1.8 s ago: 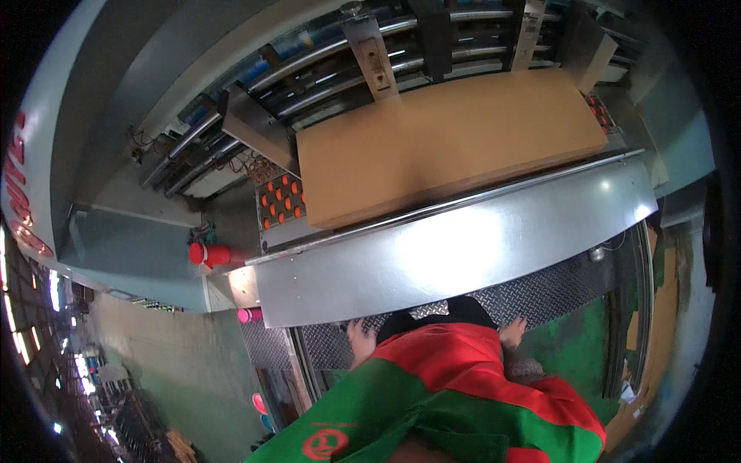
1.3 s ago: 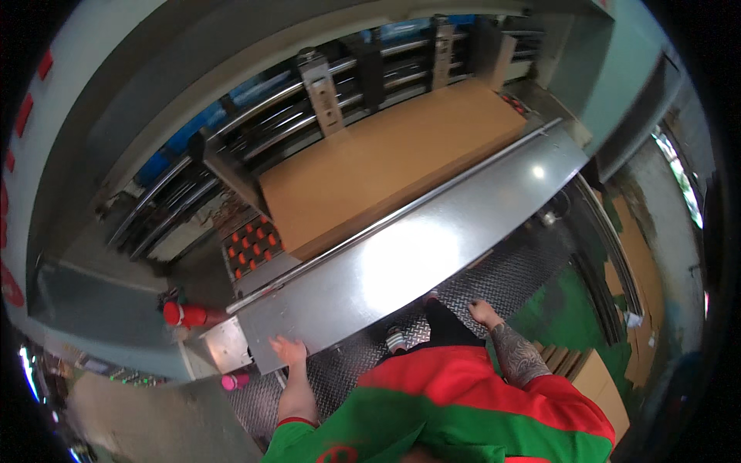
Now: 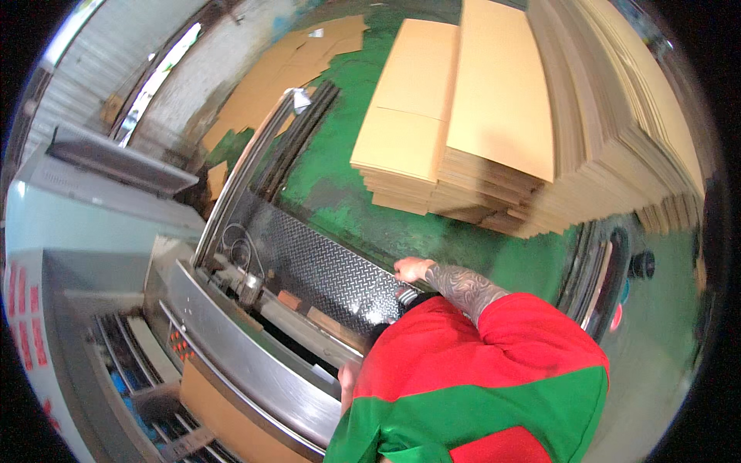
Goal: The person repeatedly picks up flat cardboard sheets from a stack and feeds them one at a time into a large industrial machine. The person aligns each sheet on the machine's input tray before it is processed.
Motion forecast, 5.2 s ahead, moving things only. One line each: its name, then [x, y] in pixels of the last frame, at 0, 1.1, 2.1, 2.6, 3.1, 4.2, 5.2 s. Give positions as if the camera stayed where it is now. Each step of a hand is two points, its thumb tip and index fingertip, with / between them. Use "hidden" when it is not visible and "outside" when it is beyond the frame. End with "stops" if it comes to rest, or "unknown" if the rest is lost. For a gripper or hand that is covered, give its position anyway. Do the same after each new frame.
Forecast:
bundle of brown cardboard sheets: [651, 81] [651, 81] [666, 92] [672, 92] [667, 165] [571, 168] [532, 176]
left hand: [350, 358]/[354, 357] [348, 292]/[346, 301] [389, 344]/[387, 350] [405, 307]/[401, 309] [620, 250]/[607, 205] [261, 370]/[235, 320] [335, 304]/[347, 289]
right hand: [396, 277]/[400, 274] [469, 346]/[477, 339] [656, 140]/[668, 124] [662, 142]/[669, 133] [596, 199]/[604, 178] [613, 243]/[593, 222] [615, 208]/[610, 183]

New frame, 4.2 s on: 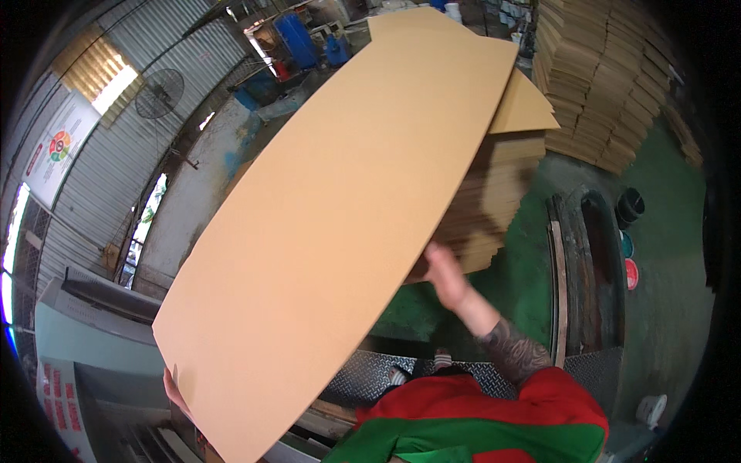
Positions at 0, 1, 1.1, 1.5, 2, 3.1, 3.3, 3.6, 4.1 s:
bundle of brown cardboard sheets: [336, 220] [352, 225] [332, 237] [200, 322] [213, 418] outside outside outside outside
left hand: [182, 379]/[178, 362] [279, 376]/[291, 365] [267, 388]/[275, 377] outside outside unknown
right hand: [422, 247]/[405, 241] [394, 220]/[390, 201] [379, 236]/[376, 216] [265, 247]/[253, 244] [221, 370]/[219, 392] outside outside/[280, 462] outside outside

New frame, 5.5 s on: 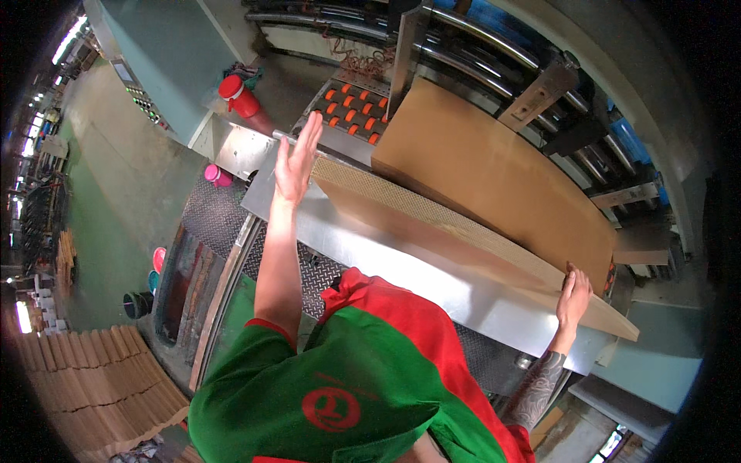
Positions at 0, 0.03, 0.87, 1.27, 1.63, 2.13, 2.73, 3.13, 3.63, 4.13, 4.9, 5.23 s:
bundle of brown cardboard sheets: [463, 237] [464, 237] [482, 245] [480, 239] [414, 207] [401, 217] [533, 320] [514, 252] [565, 301] [533, 257] [511, 248] [532, 218]
left hand: [282, 137]/[314, 115] [285, 137]/[319, 116] [318, 153]/[330, 166] [320, 152]/[332, 165] [331, 164]/[343, 162] [318, 193]/[337, 184] [273, 186]/[290, 167] [246, 166]/[259, 117] [216, 189]/[230, 139] [303, 181]/[297, 177] [311, 241]/[322, 244] [343, 206]/[352, 208]
right hand: [573, 273]/[571, 266] [573, 273]/[571, 266] [569, 281]/[573, 273] [452, 256]/[479, 216] [431, 235]/[452, 217] [433, 248]/[455, 228] [521, 355]/[567, 308] [591, 357]/[588, 350] [537, 308]/[539, 289] [517, 323]/[510, 312] [520, 329]/[506, 320] [546, 302]/[532, 295]

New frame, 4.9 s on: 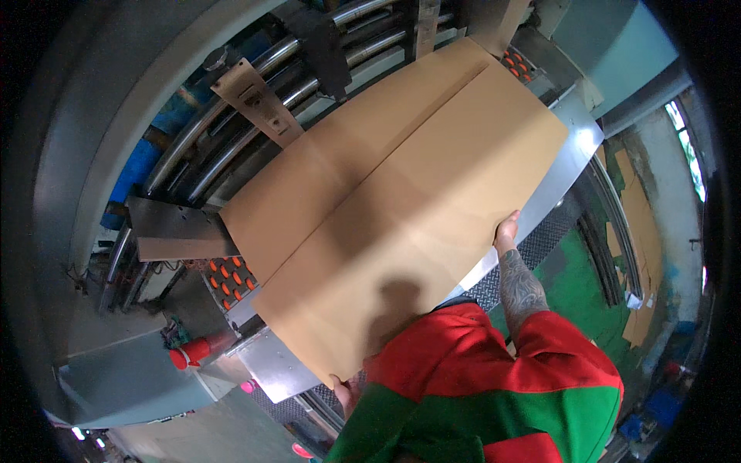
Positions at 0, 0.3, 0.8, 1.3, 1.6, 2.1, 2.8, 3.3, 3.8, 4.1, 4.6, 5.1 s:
bundle of brown cardboard sheets: [417, 214] [394, 176] [377, 161] [379, 158] [377, 157] [386, 169] [385, 192] [385, 192] [385, 192] [385, 192] [385, 192] hidden
left hand: [326, 376]/[335, 364] [308, 339]/[315, 329] [270, 293]/[282, 298] [266, 288]/[278, 282] [275, 278]/[285, 271] [298, 276]/[308, 281] [369, 347]/[353, 332] [380, 346]/[385, 323] [416, 328]/[426, 308] [443, 346]/[445, 331] [457, 347]/[451, 335] [513, 362]/[510, 353]
right hand: [517, 210]/[501, 215] [505, 168]/[490, 176] [463, 141]/[459, 162] [457, 145]/[459, 160] [460, 145]/[455, 155] [451, 156]/[459, 151] [468, 260]/[470, 245] [466, 383]/[468, 383] [434, 418]/[433, 416] [453, 426]/[455, 424] outside outside

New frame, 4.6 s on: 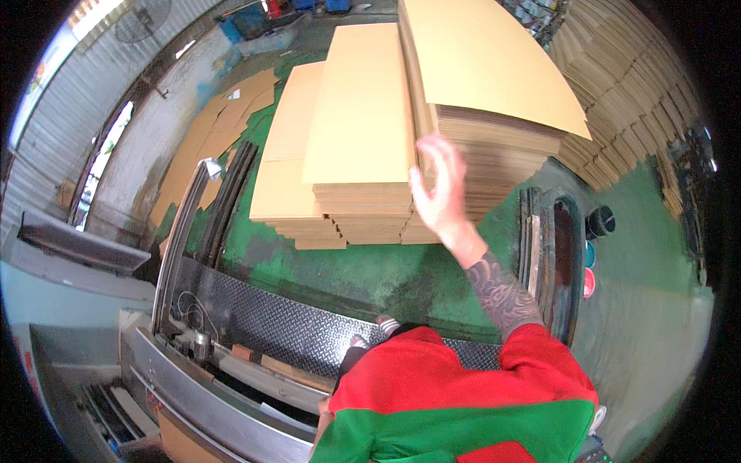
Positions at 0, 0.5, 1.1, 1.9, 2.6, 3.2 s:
bundle of tan cardboard sheets: [486, 60] [463, 35] [457, 28] [470, 16] [473, 17] [451, 21]
left hand: [333, 390]/[330, 396] [313, 317]/[312, 320] [312, 340]/[309, 347] [427, 166]/[419, 136] [447, 113]/[435, 104] [456, 112]/[440, 108]
right hand: [413, 175]/[418, 149] [451, 118]/[470, 83] [470, 108]/[485, 68] [459, 107]/[469, 62] [457, 106]/[469, 69] [437, 90]/[445, 55]

